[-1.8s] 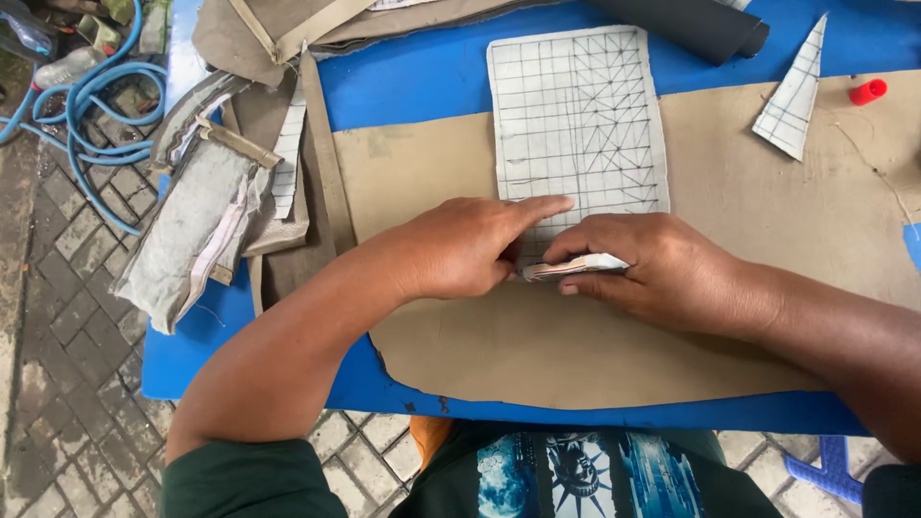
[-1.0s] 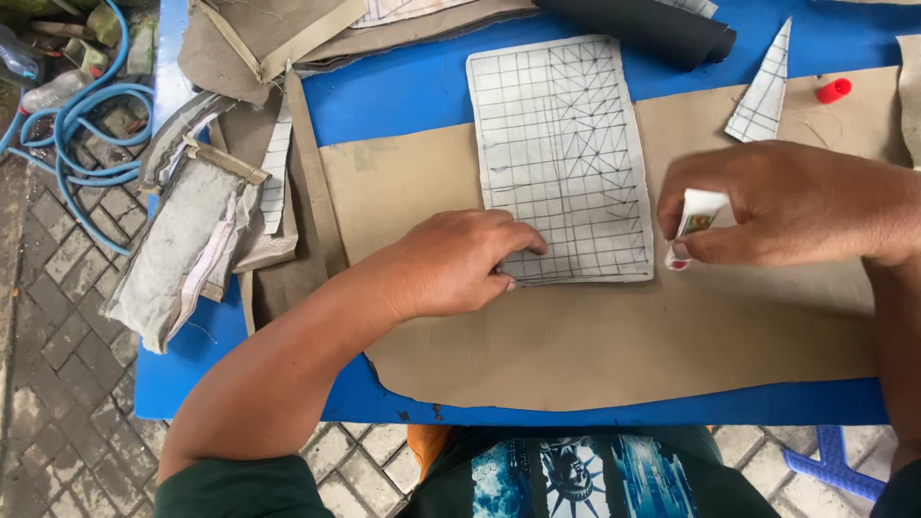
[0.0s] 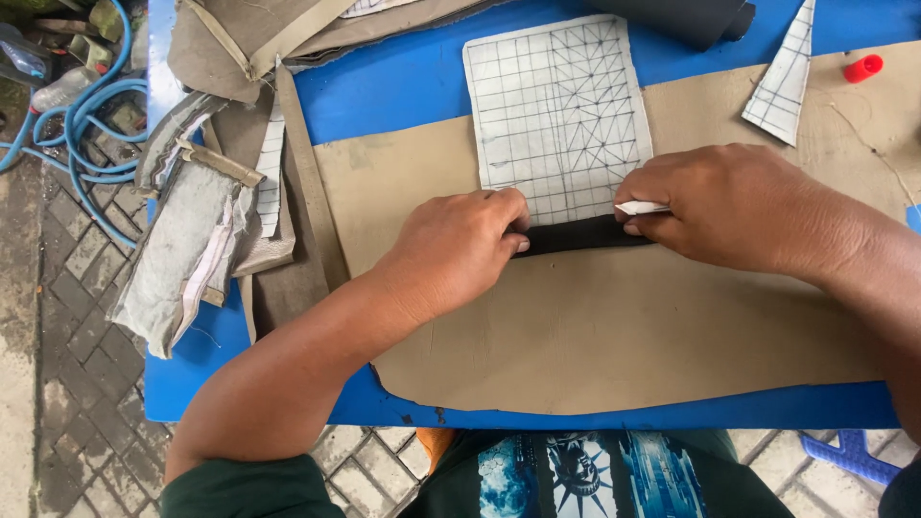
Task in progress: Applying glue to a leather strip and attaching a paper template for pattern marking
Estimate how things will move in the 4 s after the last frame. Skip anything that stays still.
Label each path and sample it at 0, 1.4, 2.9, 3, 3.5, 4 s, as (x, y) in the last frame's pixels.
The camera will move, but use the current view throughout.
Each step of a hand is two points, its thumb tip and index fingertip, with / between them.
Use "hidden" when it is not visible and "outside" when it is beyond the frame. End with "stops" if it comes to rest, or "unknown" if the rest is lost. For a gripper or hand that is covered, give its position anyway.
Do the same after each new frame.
white glue tube: (642, 207) (594, 206) (636, 209) (634, 243) (642, 212) (646, 186)
left hand: (518, 237)/(513, 233) (609, 377)/(580, 254) (514, 208)/(525, 233) (530, 242)/(534, 257) (527, 242)/(536, 221) (582, 324)/(586, 234)
right hand: (633, 225)/(624, 207) (579, 221)/(557, 209) (651, 210)/(625, 193) (648, 248)/(620, 225) (633, 232)/(615, 207) (651, 200)/(637, 196)

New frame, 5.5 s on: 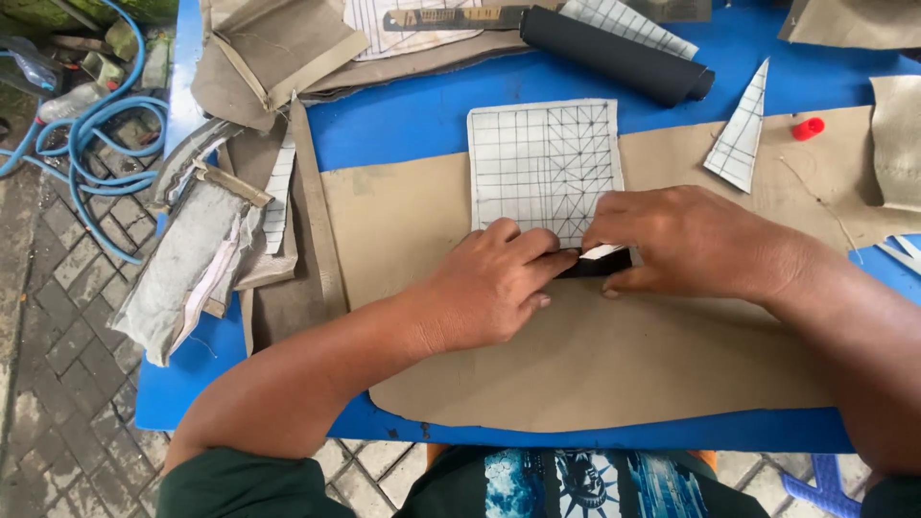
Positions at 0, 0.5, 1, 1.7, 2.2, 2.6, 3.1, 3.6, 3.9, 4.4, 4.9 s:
white glue tube: (603, 252) (601, 235) (601, 271) (558, 205) (510, 217) (641, 197) (623, 238) (610, 211) (615, 228) (615, 212) (508, 263)
black leather sheet with white grid-patterned backing: (547, 184) (544, 175) (534, 202) (521, 217) (505, 208) (542, 212) (539, 203) (535, 189) (535, 191) (541, 240) (523, 214)
left hand: (546, 298)/(572, 255) (495, 230)/(508, 245) (573, 372)/(573, 270) (579, 397)/(575, 290) (569, 390)/(567, 296) (573, 383)/(572, 290) (520, 286)/(538, 252) (483, 226)/(498, 246) (487, 228)/(508, 237) (579, 401)/(561, 284) (572, 408)/(559, 289)
right hand: (613, 290)/(588, 251) (620, 228)/(593, 222) (610, 278)/(588, 264) (534, 229)/(534, 215) (491, 240)/(491, 223) (631, 227)/(626, 201) (608, 263)/(590, 245) (606, 222)/(603, 204) (619, 234)/(598, 213) (586, 230)/(555, 202) (513, 269)/(493, 258)

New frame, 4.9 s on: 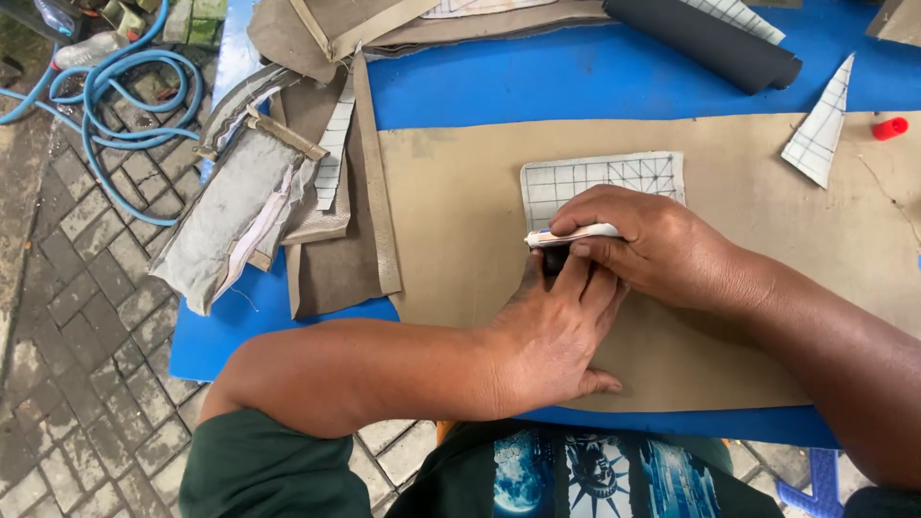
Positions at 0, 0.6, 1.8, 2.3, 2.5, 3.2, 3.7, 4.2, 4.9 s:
white glue tube: (573, 235) (762, 187) (692, 157) (645, 184) (631, 150) (715, 142) (674, 152) (680, 158) (668, 167)
black leather sheet with white grid-patterned backing: (587, 187) (614, 211) (605, 195) (584, 198) (573, 198) (610, 191) (618, 174) (609, 185) (610, 192)
left hand: (620, 387)/(620, 266) (581, 274)/(628, 250) (582, 227)/(573, 233) (601, 325)/(590, 224) (604, 332)/(585, 230) (554, 230)/(584, 214) (584, 180)/(598, 163) (574, 204)/(579, 170) (596, 229)/(617, 196)
right hand: (578, 241)/(557, 228) (743, 206)/(707, 203) (650, 149)/(661, 105) (613, 201)/(619, 171) (591, 184)/(597, 165) (696, 157)/(692, 157) (658, 174)/(656, 136) (658, 186)/(661, 163) (647, 179)/(636, 158)

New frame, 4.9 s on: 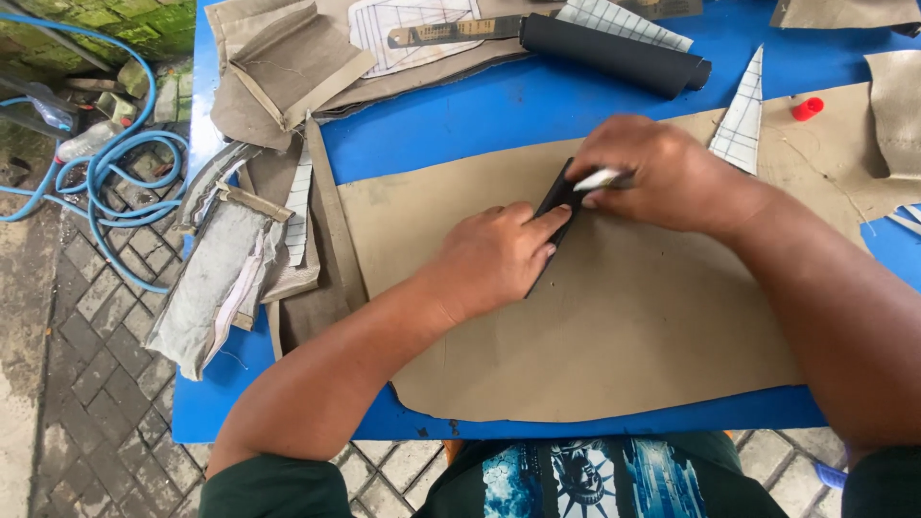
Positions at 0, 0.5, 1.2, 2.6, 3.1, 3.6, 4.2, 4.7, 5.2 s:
white glue tube: (602, 180) (646, 123) (625, 157) (568, 285) (627, 143) (618, 148) (647, 139) (611, 164) (612, 132)
black leather sheet with white grid-patterned backing: (554, 210) (560, 202) (560, 201) (555, 200) (548, 226) (558, 202) (585, 211) (561, 215) (559, 217)
left hand: (547, 246)/(562, 213) (545, 250)/(562, 205) (544, 252)/(555, 217) (530, 262)/(549, 225) (529, 242)/(546, 172) (511, 232)/(490, 120) (482, 224)/(489, 232) (502, 292)/(508, 294) (515, 287)/(526, 313)
right hand: (586, 193)/(570, 177) (603, 133)/(606, 141) (586, 177)/(591, 163) (525, 293)/(525, 285) (598, 157)/(599, 166) (653, 146)/(616, 134) (636, 174)/(614, 155) (596, 195)/(590, 161) (597, 141)/(614, 138)

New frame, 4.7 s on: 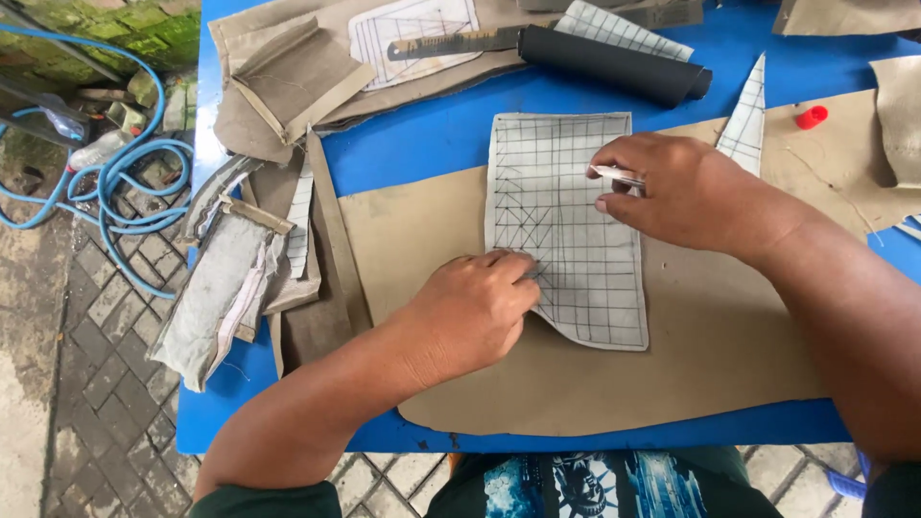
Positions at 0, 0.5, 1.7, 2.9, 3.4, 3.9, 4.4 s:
white glue tube: (616, 176) (618, 143) (559, 265) (601, 251) (635, 214) (631, 217) (627, 216)
black leather sheet with white grid-patterned backing: (566, 227) (563, 229) (544, 191) (543, 195) (551, 195) (541, 184) (544, 182)
left hand: (506, 305)/(512, 307) (519, 301)/(530, 327) (504, 311)/(533, 271) (505, 316)/(539, 254) (518, 322)/(537, 264) (513, 275)/(507, 273) (534, 289)/(565, 262)
right hand: (601, 207)/(595, 173) (602, 152)/(619, 148) (542, 294)/(537, 281) (590, 273)/(584, 283) (622, 235)/(614, 218) (621, 239)/(610, 228) (624, 239)/(620, 229)

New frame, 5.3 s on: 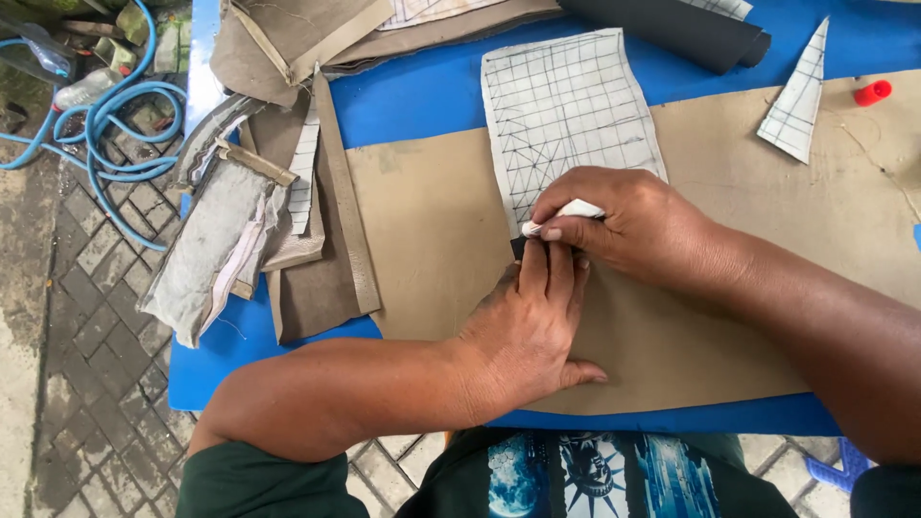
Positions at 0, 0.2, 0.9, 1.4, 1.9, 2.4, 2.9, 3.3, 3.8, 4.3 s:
white glue tube: (567, 213) (630, 187) (671, 192) (656, 172) (658, 157) (648, 184) (663, 146) (572, 208) (654, 169) (668, 192)
left hand: (607, 379)/(577, 241) (607, 357)/(597, 240) (578, 276)/(597, 218) (522, 210)/(544, 228) (528, 216)/(590, 190) (560, 197)/(579, 186) (611, 347)/(583, 233) (616, 345)/(575, 233) (612, 347)/(583, 238) (588, 317)/(586, 239)
right hand: (544, 228)/(536, 220) (602, 206)/(601, 203) (652, 221)/(640, 212) (647, 186)/(637, 176) (643, 177)/(641, 163) (652, 187)/(619, 175) (638, 166)/(613, 134) (558, 221)/(544, 204) (629, 182)/(622, 193) (641, 243)/(635, 223)

